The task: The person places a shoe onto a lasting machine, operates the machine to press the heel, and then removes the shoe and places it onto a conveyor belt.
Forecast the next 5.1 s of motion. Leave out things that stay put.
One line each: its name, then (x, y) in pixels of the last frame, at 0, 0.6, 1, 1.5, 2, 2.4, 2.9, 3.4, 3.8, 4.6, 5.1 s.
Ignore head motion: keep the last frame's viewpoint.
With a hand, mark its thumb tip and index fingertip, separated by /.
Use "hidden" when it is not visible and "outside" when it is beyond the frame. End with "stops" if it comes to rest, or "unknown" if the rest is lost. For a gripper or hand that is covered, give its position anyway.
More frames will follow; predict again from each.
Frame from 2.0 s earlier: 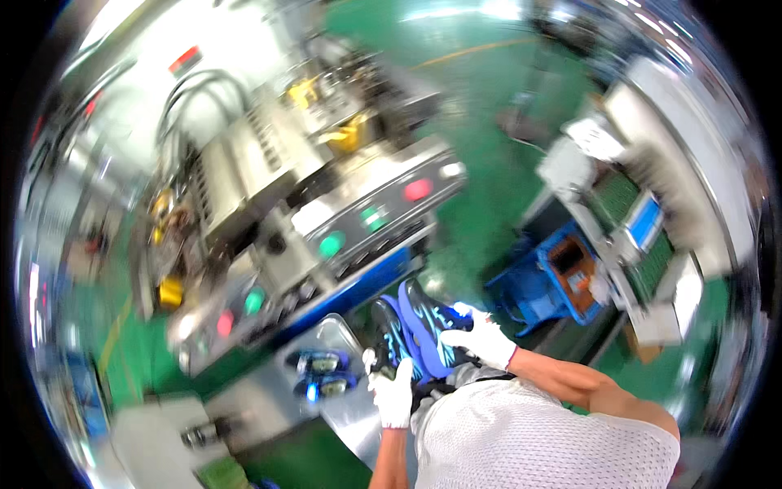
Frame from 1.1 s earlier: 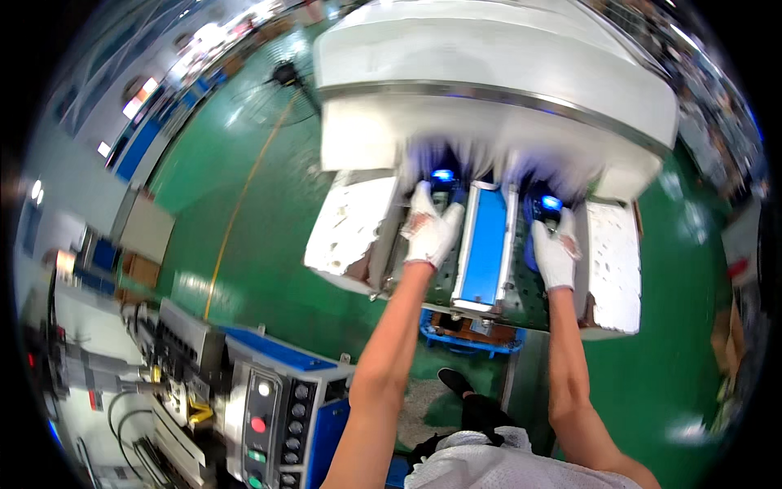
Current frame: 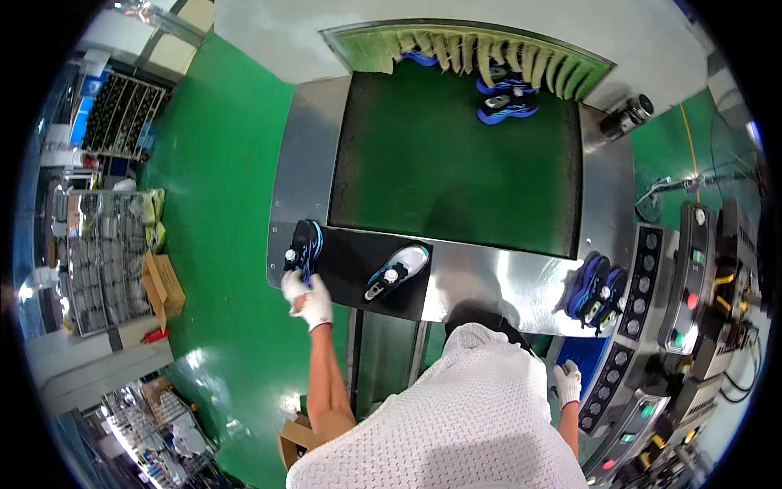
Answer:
black and blue sneaker: (304, 251) (373, 227) (589, 319) (594, 370) (560, 368) (564, 280) stops
black and blue sneaker: (507, 108) (507, 108) (507, 108) (507, 108) (507, 108) (507, 108) (511, 110) (479, 159) (550, 240) (614, 473) (600, 471)
left hand: (313, 278)/(300, 271) (377, 236)/(366, 232) (567, 319)/(578, 302) (613, 338)/(607, 336) (563, 348)/(565, 336) (556, 284)/(564, 276) (534, 145)/(533, 120) (490, 164)/(482, 144) (552, 228)/(549, 214) (666, 426)/(679, 413) (676, 414)/(682, 396)
right hand: (556, 367)/(568, 361) (561, 331)/(575, 314) (571, 344)/(602, 325) (594, 397)/(601, 375) (558, 394)/(571, 371) (568, 373)/(577, 365) (518, 436)/(526, 440) (552, 397)/(556, 399) (587, 337)/(580, 328) (602, 487)/(611, 465) (592, 475)/(586, 475)

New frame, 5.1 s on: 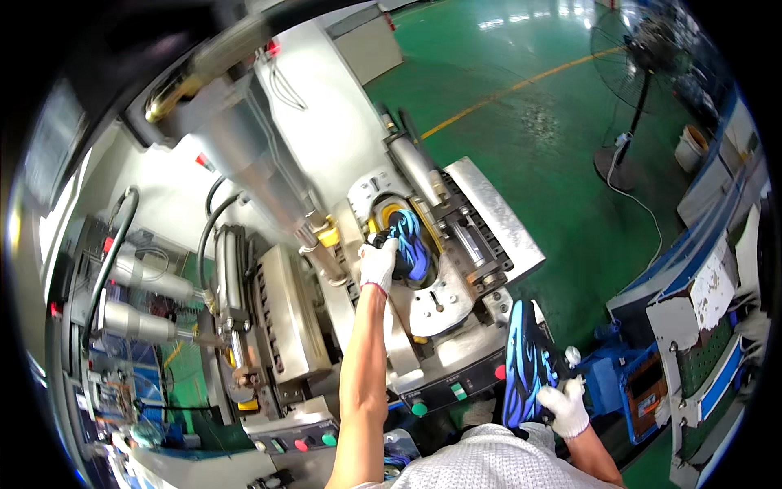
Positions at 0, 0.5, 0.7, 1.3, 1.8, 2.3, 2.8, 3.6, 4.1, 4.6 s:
black and blue sneaker: (532, 364) (419, 222) (411, 235) (424, 209) (424, 209) (424, 209) (424, 209) (424, 209) hidden hidden
black and blue sneaker: (406, 244) (381, 461) outside outside stops
black and blue sneaker: outside outside outside outside outside outside outside (364, 399) (266, 376) (296, 307)
black and blue sneaker: hidden hidden hidden (265, 319) (265, 319) (265, 319) (265, 319) (267, 321) (249, 435) outside
left hand: (399, 241)/(381, 245) (382, 478)/(364, 465) outside outside outside outside outside/(327, 487) (273, 324)/(259, 320) (263, 444)/(246, 443) outside
right hand: (538, 393)/(544, 389) (415, 228)/(424, 215) (406, 233)/(419, 226) (427, 370)/(401, 351) (486, 397)/(457, 370) (459, 455)/(455, 427) outside (394, 431)/(393, 391) (277, 377)/(280, 368) (288, 299)/(294, 298)

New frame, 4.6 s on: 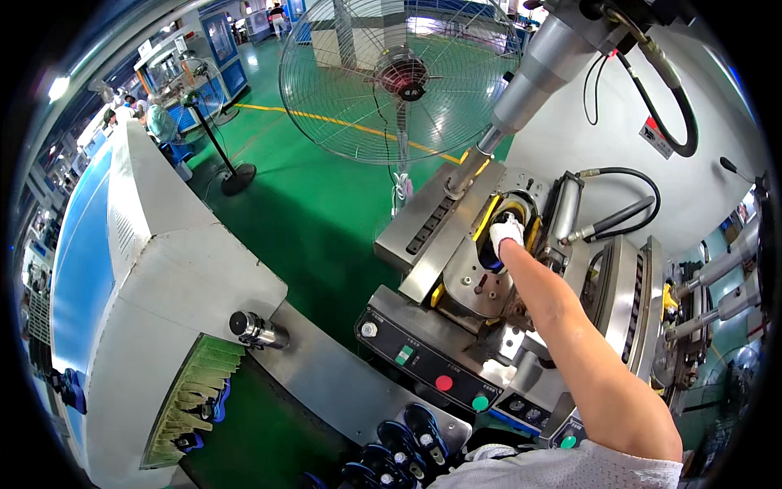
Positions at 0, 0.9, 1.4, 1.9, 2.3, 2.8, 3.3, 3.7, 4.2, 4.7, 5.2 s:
black and blue sneaker: (381, 463) (381, 463) (405, 454) outside outside hidden hidden hidden hidden hidden hidden
black and blue sneaker: (503, 235) (522, 248) (522, 248) hidden hidden hidden hidden hidden hidden hidden hidden
black and blue sneaker: (315, 482) (351, 485) outside (392, 487) outside hidden hidden hidden hidden hidden hidden
black and blue sneaker: (214, 403) (214, 403) (214, 403) (214, 403) (214, 403) (214, 403) (214, 403) (214, 403) (229, 390) (300, 446) outside
left hand: outside (379, 485)/outside outside outside/(349, 480) outside unknown
right hand: (510, 223)/(509, 227) (489, 388)/(489, 351) (433, 485)/(431, 469) outside outside unknown

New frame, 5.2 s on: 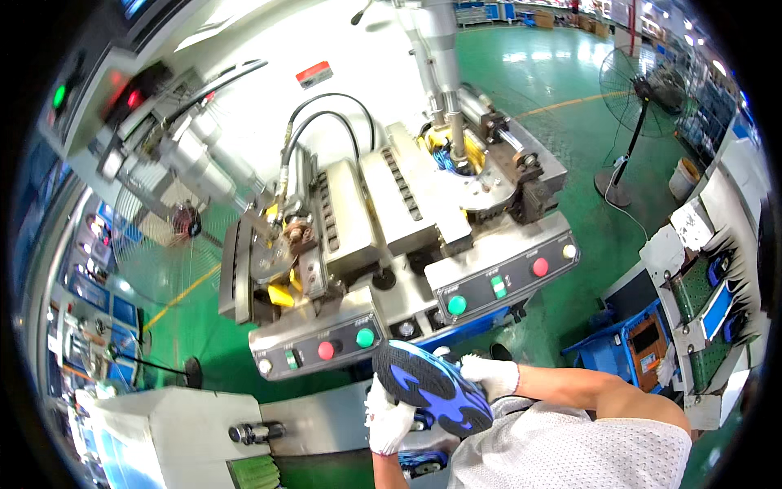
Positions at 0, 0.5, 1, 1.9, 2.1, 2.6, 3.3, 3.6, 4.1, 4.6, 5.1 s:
black and blue sneaker: (447, 159) (447, 159) (444, 186) outside outside (406, 483) (385, 487) (431, 417) (677, 315) (706, 279) hidden
black and blue sneaker: (422, 463) (422, 463) (422, 463) (422, 463) (422, 463) (422, 463) (404, 458) (455, 409) (694, 362) (724, 330) hidden
black and blue sneaker: (433, 388) (555, 243) (573, 252) (443, 183) (459, 164) hidden hidden hidden hidden hidden hidden
left hand: (414, 395)/(395, 374) (463, 197)/(444, 185) (441, 180)/(423, 178) outside outside (432, 465)/(423, 486) outside (439, 443)/(421, 438) (655, 340)/(650, 306) (694, 302)/(688, 279) (393, 417)/(394, 417)
right hand: (455, 375)/(428, 382) (572, 255)/(545, 248) (580, 276)/(579, 287) (437, 184)/(447, 179) (446, 175)/(453, 164) (456, 311)/(431, 294) (408, 463)/(410, 440) (464, 423)/(470, 396) (691, 371)/(699, 371) (725, 326)/(736, 328) (554, 369)/(553, 354)

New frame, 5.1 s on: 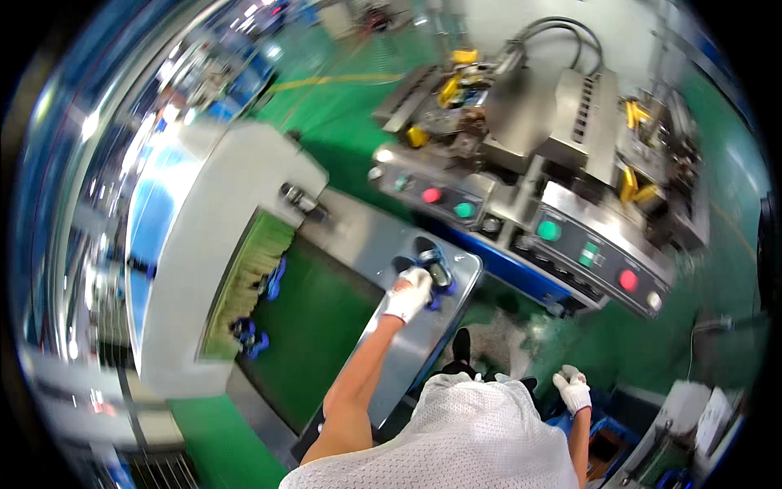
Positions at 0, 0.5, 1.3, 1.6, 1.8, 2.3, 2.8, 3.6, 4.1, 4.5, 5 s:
black and blue sneaker: hidden (470, 88) (470, 88) (470, 88) (470, 88) (467, 94) (427, 98) (389, 324) (385, 319) (398, 312) (389, 319)
left hand: (427, 278)/(426, 280) (298, 286)/(286, 276) (370, 320)/(357, 311) (419, 269)/(418, 232) (433, 168)/(425, 139) (469, 103)/(459, 89) (421, 105)/(399, 91) (398, 332)/(373, 338) (397, 324)/(379, 333) (418, 322)/(396, 322) (391, 326)/(384, 330)
right hand: (555, 379)/(566, 369) (559, 354)/(569, 345) (461, 311)/(470, 303) (437, 263)/(418, 270) (483, 221)/(470, 211) (592, 186)/(560, 180) (518, 137)/(521, 137) (493, 93)/(500, 92) (473, 81)/(479, 83) (495, 228)/(486, 189) (437, 289)/(445, 268)

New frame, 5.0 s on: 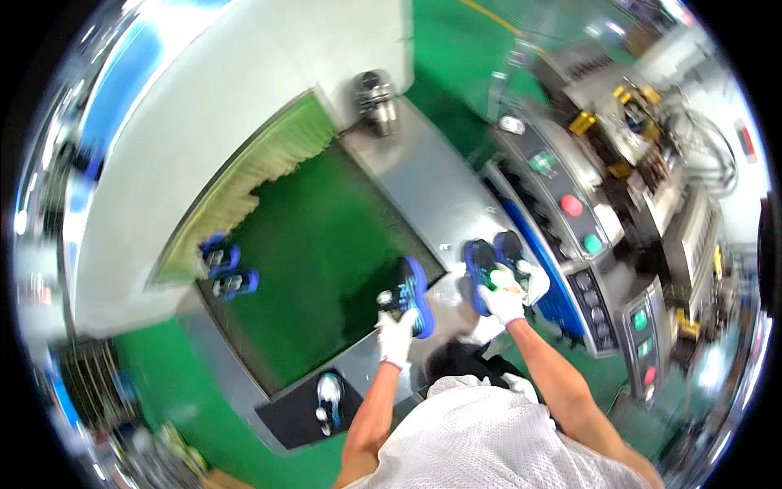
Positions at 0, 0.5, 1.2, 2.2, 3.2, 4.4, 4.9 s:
black and blue sneaker: (485, 275) (562, 396) outside hidden hidden hidden hidden
black and blue sneaker: (409, 297) (523, 347) outside hidden hidden hidden hidden
black and blue sneaker: hidden hidden hidden hidden hidden (716, 301) (741, 331)
black and blue sneaker: hidden hidden hidden hidden (335, 306) (639, 396) (691, 288)
left hand: (414, 312)/(395, 305) (511, 375)/(495, 348) outside (341, 250)/(333, 242) (337, 309)/(330, 307) (674, 260)/(677, 239) (671, 303)/(680, 274)
right hand: (481, 287)/(496, 265) (549, 404)/(562, 386) outside (538, 372)/(546, 360) (470, 349)/(481, 326) (637, 413)/(632, 397) (695, 294)/(688, 295)

